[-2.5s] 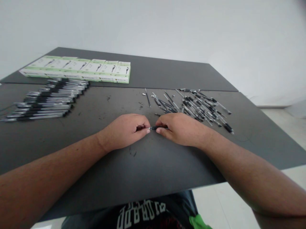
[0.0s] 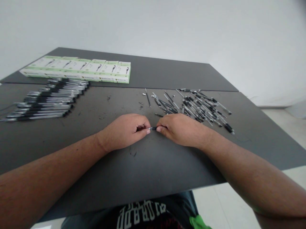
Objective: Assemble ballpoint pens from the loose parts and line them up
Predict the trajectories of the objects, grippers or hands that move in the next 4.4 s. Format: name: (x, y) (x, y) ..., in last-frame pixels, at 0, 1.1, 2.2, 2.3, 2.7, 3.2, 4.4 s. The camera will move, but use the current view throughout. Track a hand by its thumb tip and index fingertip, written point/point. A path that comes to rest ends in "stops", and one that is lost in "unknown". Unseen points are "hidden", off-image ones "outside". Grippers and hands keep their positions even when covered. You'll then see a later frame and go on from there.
left hand: (148, 130)/(147, 131) (148, 131)/(146, 131) (148, 131)/(147, 132) (148, 131)/(147, 132) (148, 131)/(147, 132) (148, 131)/(147, 131) (156, 102)/(158, 104)

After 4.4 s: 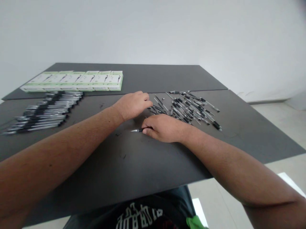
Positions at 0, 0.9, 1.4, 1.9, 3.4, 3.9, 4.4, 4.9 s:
clear ballpoint pen with black grip: (142, 130) (142, 129) (142, 128) (147, 121) (145, 125) stops
clear pen cap with black clip: hidden (134, 98) (119, 109) (125, 116) (137, 126) stops
left hand: (146, 106)/(149, 108) (137, 101)/(139, 93) (120, 109)/(120, 105) (125, 113)/(124, 110) (135, 127)/(137, 126) (135, 128)/(137, 128) (136, 129)/(137, 129) (136, 129)/(136, 127)
right hand: (144, 132)/(144, 133) (143, 132)/(142, 133) (143, 130)/(142, 131) (147, 123)/(145, 123) (147, 127)/(145, 127) (146, 128)/(145, 130) (146, 129)/(145, 131) (146, 128)/(145, 126)

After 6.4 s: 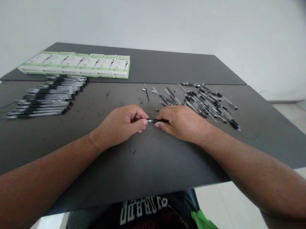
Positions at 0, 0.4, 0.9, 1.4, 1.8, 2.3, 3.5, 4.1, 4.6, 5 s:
clear pen cap with black clip: (148, 120) (149, 121) (150, 122) (151, 122) (151, 122) (148, 118) (148, 117) (144, 115) (144, 118) (140, 121)
left hand: (147, 122)/(146, 121) (148, 123)/(147, 121) (149, 124)/(147, 122) (149, 124)/(148, 122) (149, 124)/(148, 123) (146, 119)/(146, 118) (146, 121)/(148, 117) (147, 122)/(148, 111) (147, 123)/(149, 112) (145, 124)/(149, 119)
right hand: (158, 124)/(159, 123) (160, 124)/(161, 125) (161, 125)/(162, 125) (162, 125)/(163, 126) (162, 125)/(162, 125) (163, 120)/(159, 114) (164, 119)/(162, 119) (164, 117)/(162, 117) (163, 119)/(160, 119) (163, 123)/(156, 121)

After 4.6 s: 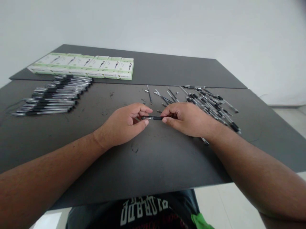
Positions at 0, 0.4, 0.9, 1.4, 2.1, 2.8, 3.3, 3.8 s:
clear ballpoint pen with black grip: (160, 118) (157, 121) (152, 124) (140, 125) (32, 128) (37, 119) (37, 120) (38, 122)
left hand: (149, 123)/(151, 113) (148, 124)/(151, 119) (148, 127)/(151, 125) (131, 125)/(136, 122) (27, 130)/(38, 126) (33, 120)/(38, 118) (76, 115)/(80, 111) (155, 120)/(155, 119)
right hand: (165, 120)/(162, 120) (165, 123)/(158, 121) (162, 126)/(157, 124) (163, 119)/(159, 114) (162, 124)/(155, 118) (163, 125)/(155, 119) (171, 110)/(165, 105) (190, 90)/(186, 87)

